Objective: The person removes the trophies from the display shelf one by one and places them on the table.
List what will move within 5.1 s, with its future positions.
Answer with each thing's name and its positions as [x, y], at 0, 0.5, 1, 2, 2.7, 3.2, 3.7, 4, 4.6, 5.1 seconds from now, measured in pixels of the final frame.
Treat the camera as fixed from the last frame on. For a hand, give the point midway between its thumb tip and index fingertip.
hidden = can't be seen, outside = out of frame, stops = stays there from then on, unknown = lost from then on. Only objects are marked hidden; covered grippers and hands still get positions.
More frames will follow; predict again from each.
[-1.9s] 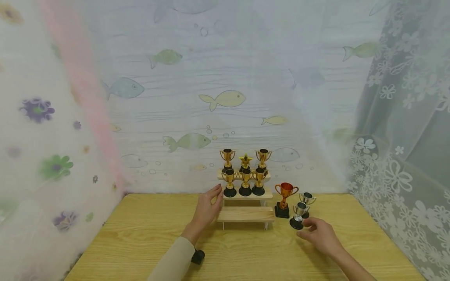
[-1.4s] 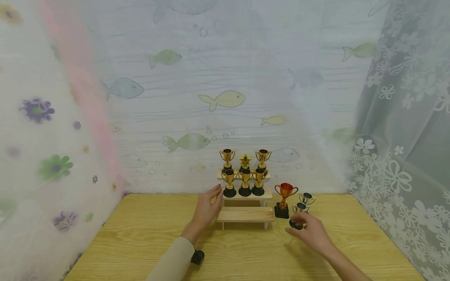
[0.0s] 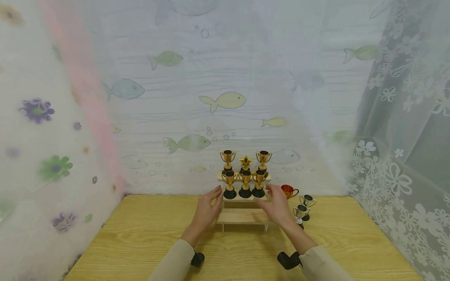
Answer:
small gold cup trophy: [259, 184] [260, 184] [260, 183] [261, 183] [263, 188] [265, 191] [269, 197] [272, 202] [278, 210] [285, 214]
right hand: [258, 192] [257, 190] [255, 187] [256, 188] [258, 194] [261, 197] [264, 203] [267, 209] [274, 216] [279, 221]

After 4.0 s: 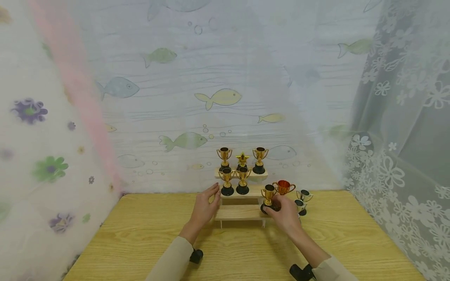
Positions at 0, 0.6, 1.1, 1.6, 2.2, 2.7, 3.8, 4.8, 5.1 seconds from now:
small gold cup trophy: [269, 198] [275, 205] [281, 210] [283, 217] [286, 224] [286, 226] [286, 222] stops
right hand: [264, 205] [271, 212] [276, 216] [280, 225] [283, 230] [283, 230] [287, 213] [253, 194] [246, 189]

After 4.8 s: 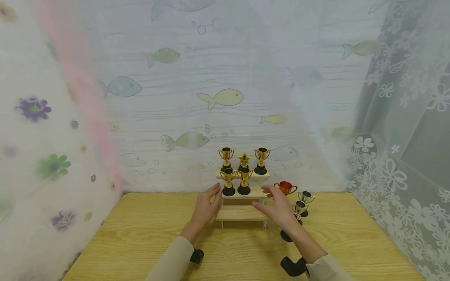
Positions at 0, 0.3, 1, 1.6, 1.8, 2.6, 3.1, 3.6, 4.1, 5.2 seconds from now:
small gold cup trophy: [244, 181] [244, 181] [244, 181] [245, 180] [245, 180] [246, 183] [248, 188] [249, 193] [247, 201] [232, 220]
right hand: [255, 195] [248, 190] [243, 186] [241, 186] [242, 186] [242, 190] [244, 195] [245, 200] [241, 209] [228, 229]

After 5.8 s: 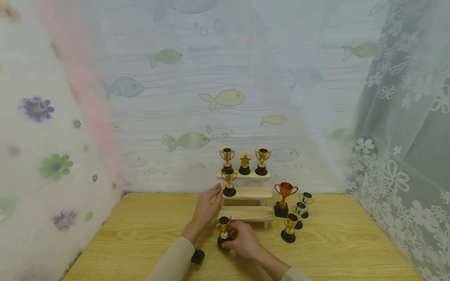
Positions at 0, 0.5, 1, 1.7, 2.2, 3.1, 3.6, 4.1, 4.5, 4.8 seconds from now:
right hand: [221, 240] [217, 244] [218, 246] [234, 235] [242, 225] [240, 197] [233, 192] [229, 189] stops

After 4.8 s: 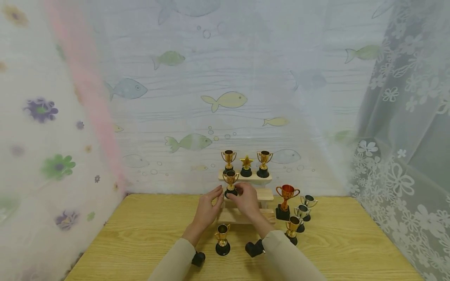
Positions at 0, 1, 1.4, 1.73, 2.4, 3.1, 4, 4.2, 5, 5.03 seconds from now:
small gold cup trophy: [231, 184] [236, 188] [240, 191] [243, 194] [244, 206] [245, 220] [242, 234] stops
right hand: [228, 190] [233, 195] [236, 198] [238, 201] [241, 215] [242, 229] [239, 242] stops

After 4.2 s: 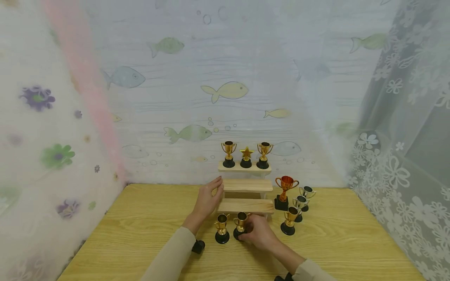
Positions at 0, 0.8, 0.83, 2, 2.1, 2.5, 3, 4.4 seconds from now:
right hand: [237, 233] [240, 233] [241, 232] [256, 207] [258, 203] [265, 186] [266, 169] [260, 162]

